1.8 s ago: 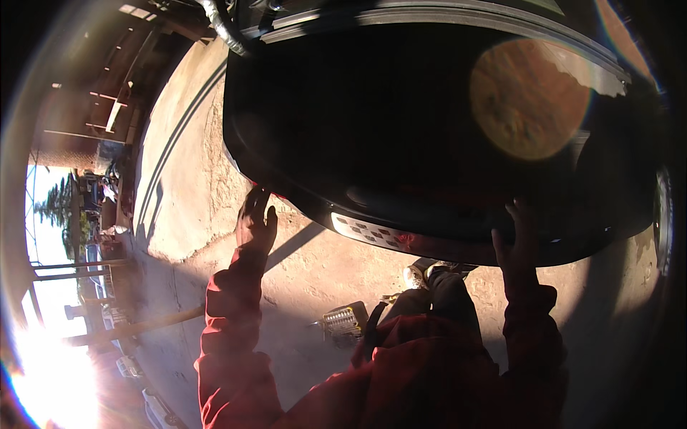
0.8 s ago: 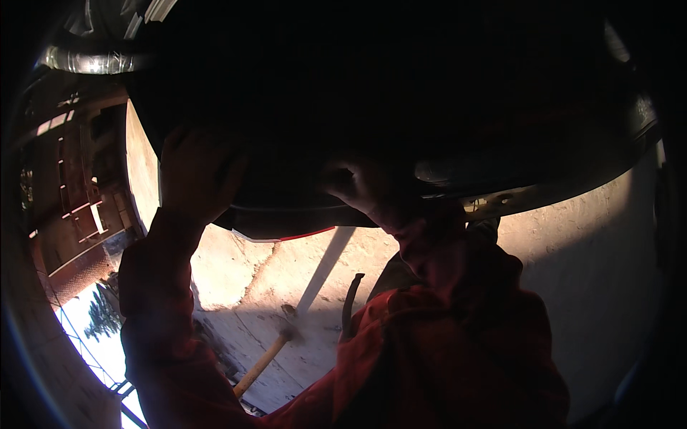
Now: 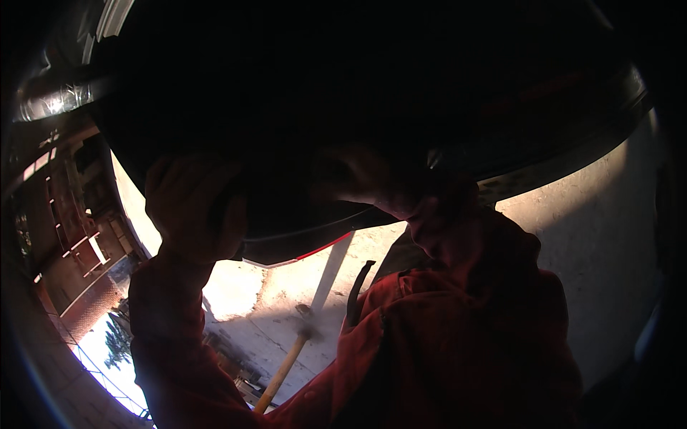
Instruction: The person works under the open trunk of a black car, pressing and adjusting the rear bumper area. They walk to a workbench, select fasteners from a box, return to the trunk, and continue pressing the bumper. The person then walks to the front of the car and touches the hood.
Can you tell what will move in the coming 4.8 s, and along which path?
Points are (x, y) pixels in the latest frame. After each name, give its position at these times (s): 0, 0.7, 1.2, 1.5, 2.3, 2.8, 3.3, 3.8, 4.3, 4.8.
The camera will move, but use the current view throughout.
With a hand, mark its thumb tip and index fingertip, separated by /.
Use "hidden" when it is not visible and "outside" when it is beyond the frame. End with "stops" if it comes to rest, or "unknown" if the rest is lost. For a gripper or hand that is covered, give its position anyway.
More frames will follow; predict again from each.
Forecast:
left hand: (242, 194)/(233, 161) (244, 196)/(233, 167) (293, 230)/(298, 209) (285, 235)/(296, 213) (292, 240)/(294, 231) (293, 246)/(301, 231) (291, 245)/(301, 233) (290, 244)/(297, 231) (292, 242)/(300, 231) (300, 237)/(299, 228)
right hand: (309, 196)/(311, 164) (311, 213)/(311, 170) (299, 203)/(298, 156) (302, 199)/(297, 155) (295, 210)/(287, 161) (295, 214)/(284, 159) (292, 212)/(287, 158) (275, 211)/(272, 157) (238, 209)/(228, 158) (209, 200)/(191, 144)

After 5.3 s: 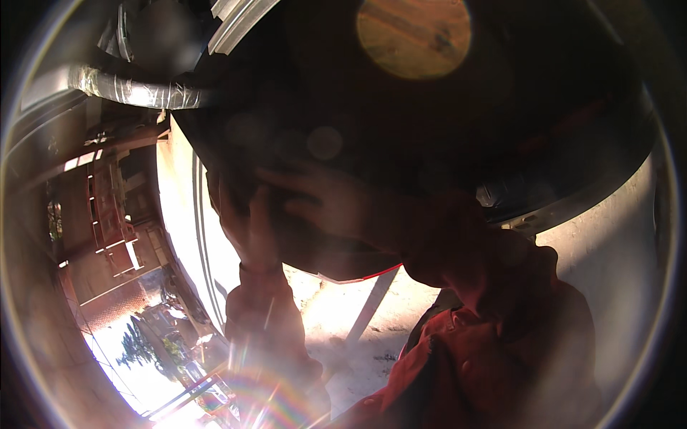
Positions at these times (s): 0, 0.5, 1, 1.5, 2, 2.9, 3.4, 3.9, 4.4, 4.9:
black rubber trunk seal: (531, 210) (529, 208) (527, 209) (584, 208) (584, 208) (584, 208) (584, 208) (584, 208) (584, 208) (581, 158)
left hand: (261, 189)/(227, 162) (263, 194)/(230, 161) (247, 184)/(229, 160) (252, 171)/(230, 156) (274, 168)/(230, 157) (418, 237)/(402, 186) (407, 235)/(408, 194) (442, 216)/(431, 187) (408, 214)/(403, 191) (369, 214)/(350, 199)
right hand: (289, 198)/(266, 171) (280, 198)/(259, 169) (277, 192)/(262, 169) (278, 187)/(265, 170) (299, 202)/(286, 182) (406, 242)/(406, 192) (418, 234)/(412, 189) (450, 223)/(439, 179) (437, 229)/(438, 182) (454, 222)/(436, 168)

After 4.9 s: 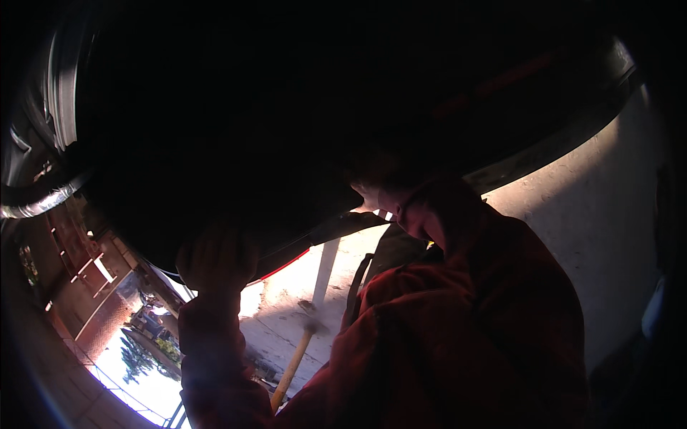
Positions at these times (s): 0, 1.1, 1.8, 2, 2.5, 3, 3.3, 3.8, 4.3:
black rubber trunk seal: (494, 163) (450, 156) (450, 156) (450, 156) (418, 182) (398, 185) (396, 185) (407, 194) (408, 203)
left hand: (247, 234)/(229, 220) (326, 232)/(320, 199) (314, 236)/(311, 207) (314, 233)/(297, 198) (316, 229)/(297, 190) (286, 213)/(272, 179) (280, 207)/(269, 176) (289, 189)/(280, 162) (291, 184)/(279, 155)
right hand: (366, 201)/(338, 147) (344, 220)/(318, 180) (344, 208)/(329, 177) (341, 199)/(338, 188) (337, 250)/(319, 205) (316, 243)/(288, 207) (316, 230)/(294, 202) (330, 230)/(298, 189) (326, 219)/(298, 186)

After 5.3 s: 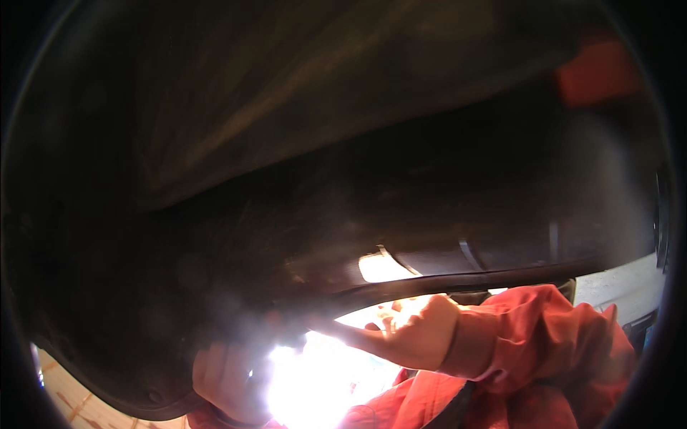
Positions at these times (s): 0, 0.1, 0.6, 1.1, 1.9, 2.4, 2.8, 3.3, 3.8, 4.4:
black rubber trunk seal: (494, 281) (618, 146) (618, 146) (618, 146) (618, 146) (618, 146) (618, 146) hidden hidden hidden
left hand: (275, 343)/(257, 331) (293, 339)/(278, 330) (344, 293)/(334, 290) (547, 249)/(560, 214) unknown
right hand: (375, 325)/(322, 322) (387, 324)/(341, 324) (423, 291)/(390, 280) (597, 285)/(609, 253) unknown

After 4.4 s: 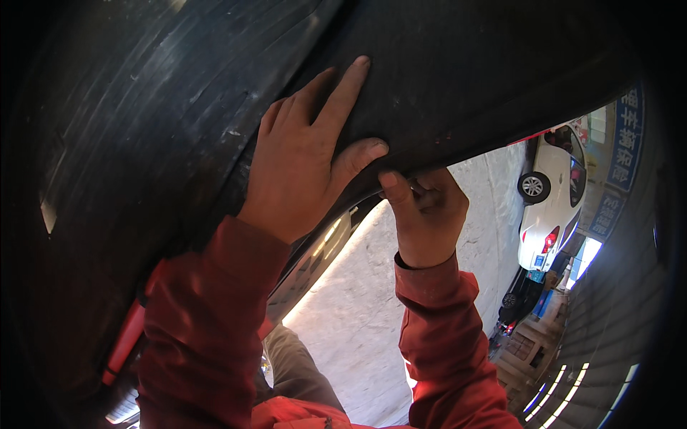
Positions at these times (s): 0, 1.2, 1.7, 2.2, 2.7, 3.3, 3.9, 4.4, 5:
black rubber trunk seal: (352, 202) (183, 376) (232, 334) (229, 336) (184, 384) stops
left hand: (376, 153)/(354, 67) (349, 196)/(325, 134) (358, 205)/(344, 167) (363, 210)/(347, 151) (253, 200)/(237, 173) (260, 188)/(239, 169) (263, 357)/(241, 351) (284, 420)/(285, 418) (347, 404)/(343, 399)
right hand: (376, 178)/(390, 155) (359, 184)/(369, 167) (352, 183)/(357, 166) (356, 186)/(362, 161) (336, 222)/(343, 192) (339, 272)/(334, 224) (398, 338)/(393, 316) (386, 425)/(379, 418) (416, 371)/(409, 361)

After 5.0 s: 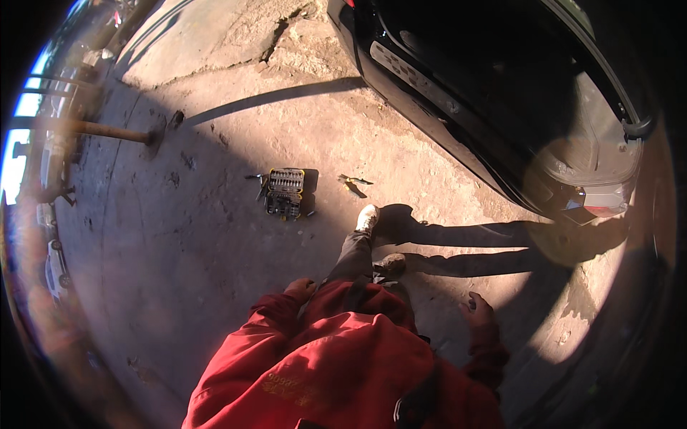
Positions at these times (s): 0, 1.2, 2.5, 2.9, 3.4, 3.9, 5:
left hand: (316, 284)/(313, 281) (316, 176)/(317, 171) (254, 209)/(255, 211) (255, 172)/(257, 176) (256, 98)/(258, 104) (204, 47)/(203, 51) outside
right hand: (460, 305)/(471, 291) (402, 298)/(416, 298) (370, 164)/(385, 154) (304, 72)/(316, 67) (266, 11)/(275, 10) outside outside

